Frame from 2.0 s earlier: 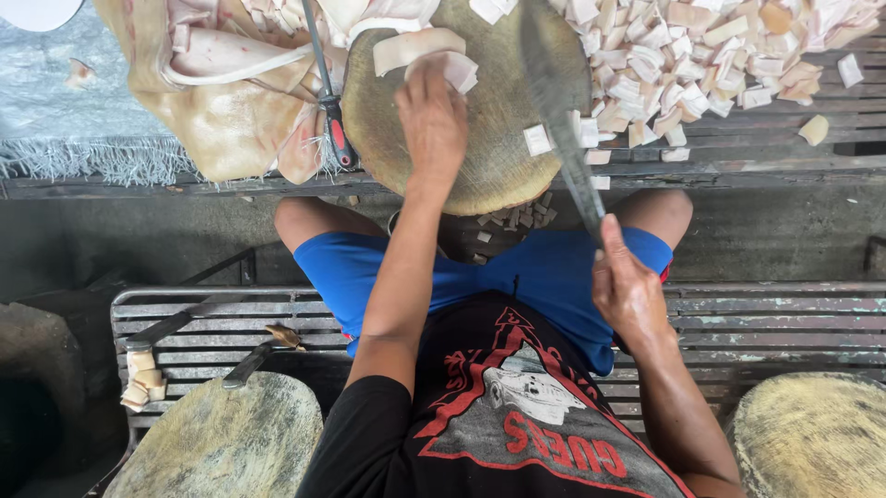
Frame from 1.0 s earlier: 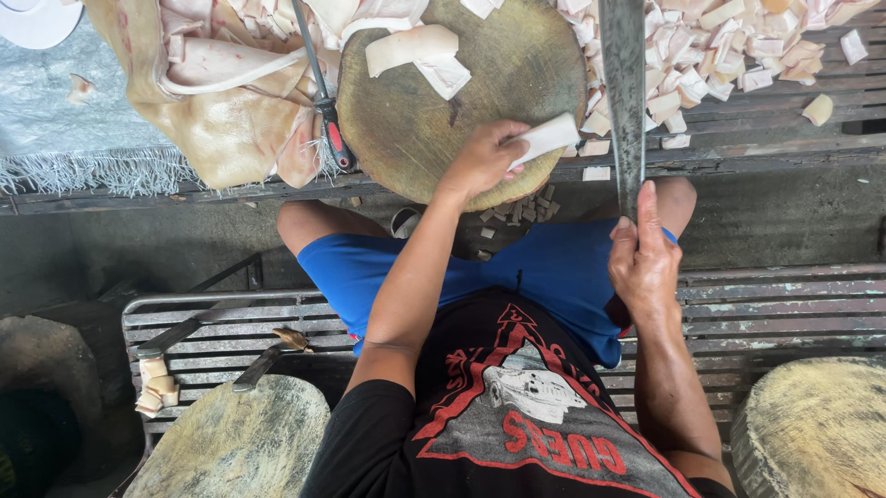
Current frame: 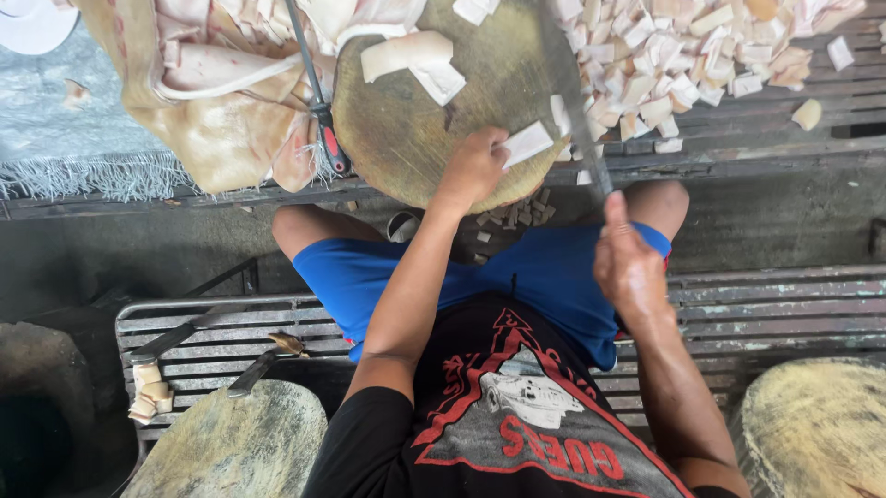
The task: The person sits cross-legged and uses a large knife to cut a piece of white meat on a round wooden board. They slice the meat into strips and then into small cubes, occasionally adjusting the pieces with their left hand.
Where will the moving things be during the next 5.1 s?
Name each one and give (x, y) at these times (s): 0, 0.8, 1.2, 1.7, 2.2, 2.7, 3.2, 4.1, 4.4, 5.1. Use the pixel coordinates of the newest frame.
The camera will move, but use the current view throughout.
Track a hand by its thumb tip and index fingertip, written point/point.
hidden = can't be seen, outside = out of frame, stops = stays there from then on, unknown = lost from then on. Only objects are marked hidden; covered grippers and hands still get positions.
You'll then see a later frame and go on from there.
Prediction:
large machete knife: (573, 111) (542, 127) (535, 131) (570, 125) (629, 117) (643, 103) (636, 107) (645, 106) (568, 113) (530, 166)
curved pinkish meat strip: (406, 53) (406, 53) (406, 53) (412, 53) (455, 80) (537, 138) (521, 143) (525, 134) (521, 136) hidden
long white meat strip: (440, 80) (440, 80) (440, 80) (440, 80) (440, 80) (440, 80) (440, 80) (440, 80) (440, 80) (426, 67)
left hand: (505, 149)/(504, 137) (521, 147)/(507, 136) (504, 152)/(484, 122) (387, 72)/(382, 17) (468, 90)/(463, 69) (499, 164)/(518, 148) (482, 162)/(490, 137) (491, 148)/(508, 137) (492, 144)/(508, 138) (451, 94)/(407, 60)
right hand: (609, 236)/(619, 193) (590, 241)/(591, 199) (581, 245)/(582, 205) (607, 239)/(615, 194) (631, 221)/(650, 178) (643, 230)/(670, 191) (641, 233)/(666, 194) (643, 231)/(670, 198) (612, 243)/(616, 198) (587, 266)/(593, 220)

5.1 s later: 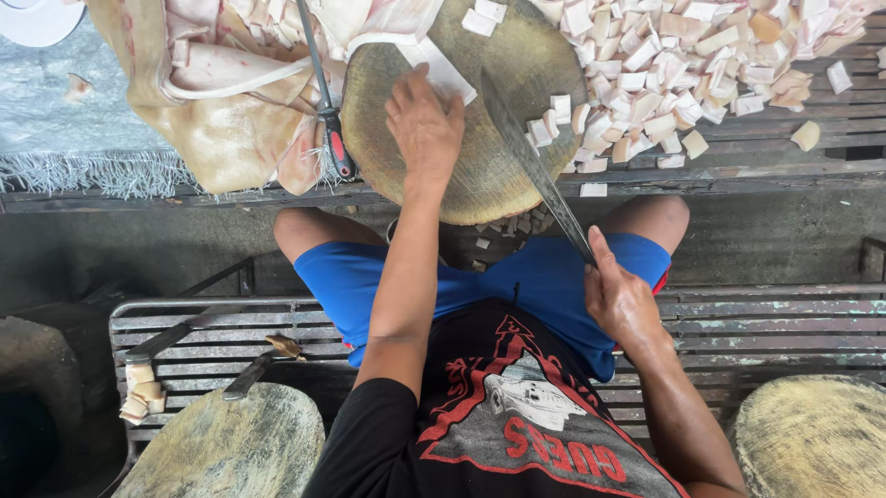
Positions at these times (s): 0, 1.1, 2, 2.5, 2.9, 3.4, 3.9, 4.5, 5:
large machete knife: (537, 173) (708, 120) (632, 122) (580, 123) (612, 127) (528, 157) (622, 117) (604, 128) (633, 134)
long white meat strip: (440, 72) (547, 154) (522, 155) (516, 152) (512, 153) (507, 157) hidden hidden hidden
large white meat slab: hidden hidden hidden hidden hidden hidden (386, 12) outside (472, 107)
left hand: (461, 99)/(420, 64) (501, 180)/(519, 132) (494, 182)/(492, 142) (498, 174)/(496, 145) (499, 172)/(493, 148) (484, 167)/(477, 141) (406, 47)/(375, 4) outside (437, 110)/(443, 102)
right hand: (590, 273)/(599, 228) (661, 241)/(709, 216) (621, 241)/(655, 208) (597, 243)/(614, 204) (609, 251)/(644, 215) (586, 273)/(590, 235) (627, 223)/(645, 181) (607, 225)/(627, 185) (623, 233)/(653, 191)

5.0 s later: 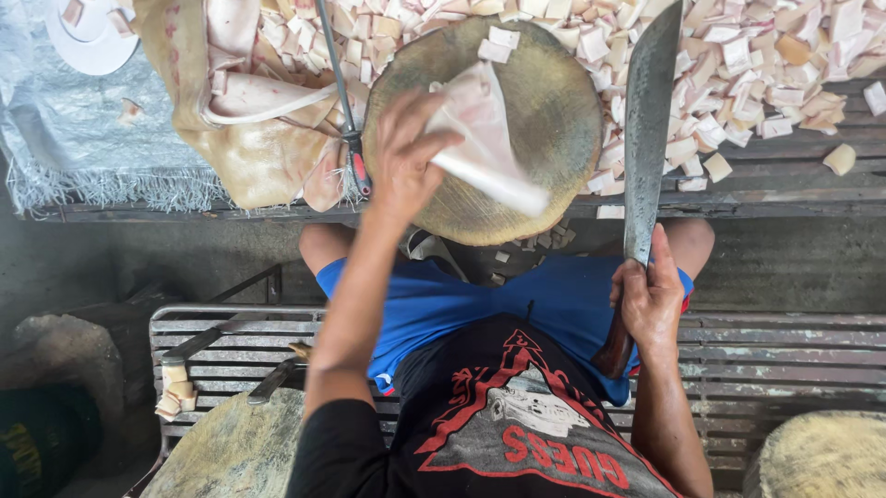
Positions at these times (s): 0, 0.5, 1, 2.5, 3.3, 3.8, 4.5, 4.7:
large machete knife: (644, 166) (608, 179) (653, 164) (562, 168) (536, 182) (540, 180) (678, 185) (495, 182)
large white meat slab: (480, 138) (464, 155) (495, 120) (497, 137) (501, 143) (497, 153) (477, 174) (452, 208)
left hand: (447, 140)/(452, 133) (450, 180)/(426, 161) (461, 83)/(456, 46) (462, 143)/(417, 117) (461, 173)/(399, 131) (464, 194)/(425, 157) (459, 229)/(427, 192) (451, 228)/(428, 189)
right hand: (631, 264)/(663, 223) (606, 270)/(630, 229) (639, 278)/(668, 239) (598, 276)/(607, 241) (593, 283)/(590, 243) (594, 283)/(593, 243) (614, 270)/(674, 257) (559, 277)/(549, 231)

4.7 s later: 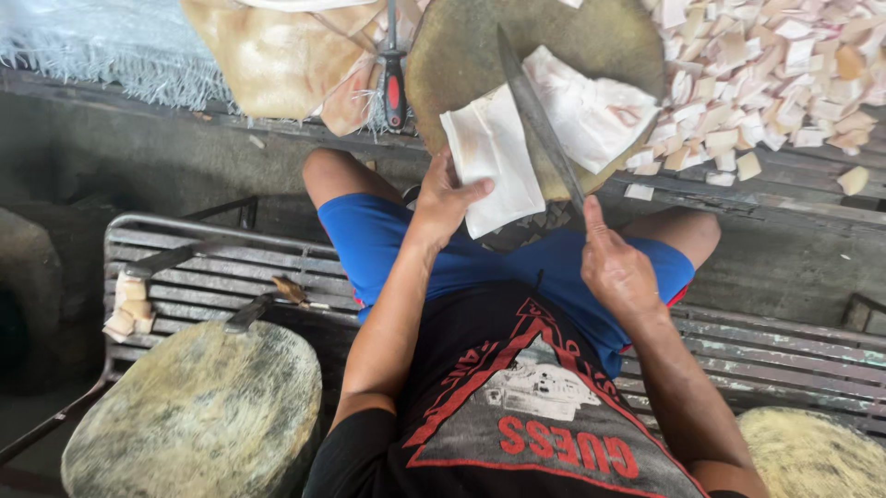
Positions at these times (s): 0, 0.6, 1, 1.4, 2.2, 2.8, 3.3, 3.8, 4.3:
large machete knife: (545, 138) (611, 124) (533, 134) (702, 158) (683, 169) (672, 156) (602, 139) (604, 137) (616, 130)
large white meat slab: (493, 159) (462, 154) (432, 144) (527, 140) (533, 132) (551, 150) (560, 151) stops
tapered half slab of meat: (592, 111) (592, 111) (592, 111) (592, 111) outside outside stops
left hand: (492, 178)/(472, 135) (454, 162)/(464, 126) (411, 149)/(422, 112) (517, 106)/(512, 62) outside (591, 143)/(592, 92) (527, 136)/(508, 109) (521, 126)/(514, 108) (524, 122)/(519, 107)
right hand: (591, 246)/(593, 198) (620, 239)/(641, 197) (579, 239)/(580, 191) (677, 267)/(707, 228) (659, 255)/(692, 223) (650, 255)/(681, 217) (623, 250)/(635, 207) (623, 251)/(636, 208) (628, 249)/(649, 212)

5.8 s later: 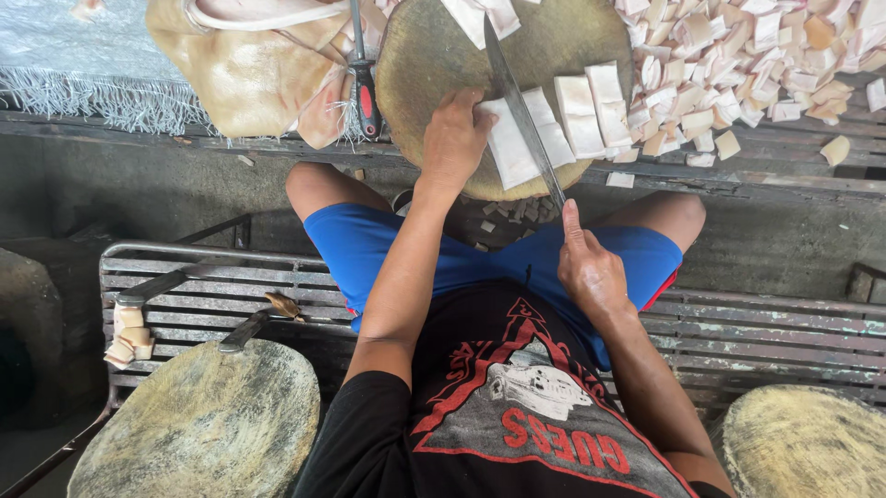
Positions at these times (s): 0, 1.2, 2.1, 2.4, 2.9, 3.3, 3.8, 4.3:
large machete knife: (526, 127) (607, 134) (651, 137) (628, 132) (611, 131) (605, 127) (604, 132) (637, 103)
wide white meat strip: hidden (539, 115) (539, 115) (539, 115) (539, 115) (533, 119) (538, 88) (589, 125)
flat white meat strip: (609, 105) (609, 105) (609, 105) (606, 44) (559, 28) (497, 14) stops
thick white meat strip: hidden (579, 104) (528, 49) stops
narrow pinkish meat strip: (579, 116) (579, 116) (559, 42) (468, 58) stops
left hand: (493, 117)/(480, 93) (534, 123)/(540, 69) (526, 68)/(558, 30) (536, 128)/(579, 38) (522, 64)/(545, 3) (493, 113)/(526, 91) (518, 123)/(507, 99) (559, 161)/(568, 106)
right hand: (569, 246)/(572, 201) (603, 225)/(630, 180) (622, 221)/(660, 182) (607, 218)/(641, 177) (594, 203)/(620, 163) (591, 203)/(611, 164) (590, 205)/(615, 165) (626, 222)/(658, 178)

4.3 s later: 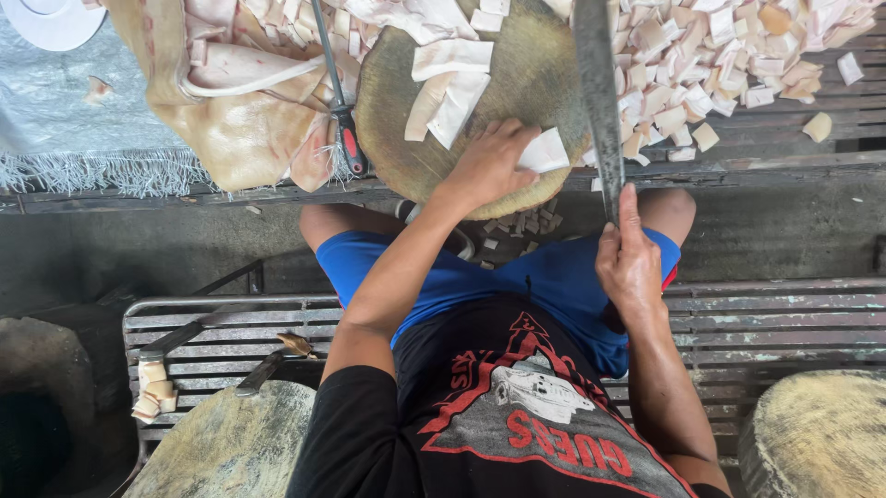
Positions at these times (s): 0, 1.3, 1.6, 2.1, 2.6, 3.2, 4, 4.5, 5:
large machete knife: (602, 118) (628, 127) (624, 120) (632, 118) (619, 116) (668, 118) (595, 144) (695, 120) (668, 126)
thick white meat strip: (458, 108) (458, 108) (458, 108) (458, 108) (458, 108) (458, 108) (457, 106) (535, 135) (562, 135)
left hand: (537, 181)/(537, 129) (498, 189)/(514, 164) (498, 184)/(515, 159) (504, 175)/(522, 151) (507, 168)/(524, 147) (516, 165)/(518, 148) (458, 142)/(439, 103) (521, 165)/(523, 122) (499, 176)/(527, 143)
right hand: (611, 231)/(635, 186) (613, 248)/(632, 208) (638, 247)/(659, 202) (639, 244)/(666, 203) (629, 246)/(654, 204) (639, 250)/(681, 219) (633, 243)/(637, 200) (672, 216)/(706, 173) (655, 234)/(695, 198)

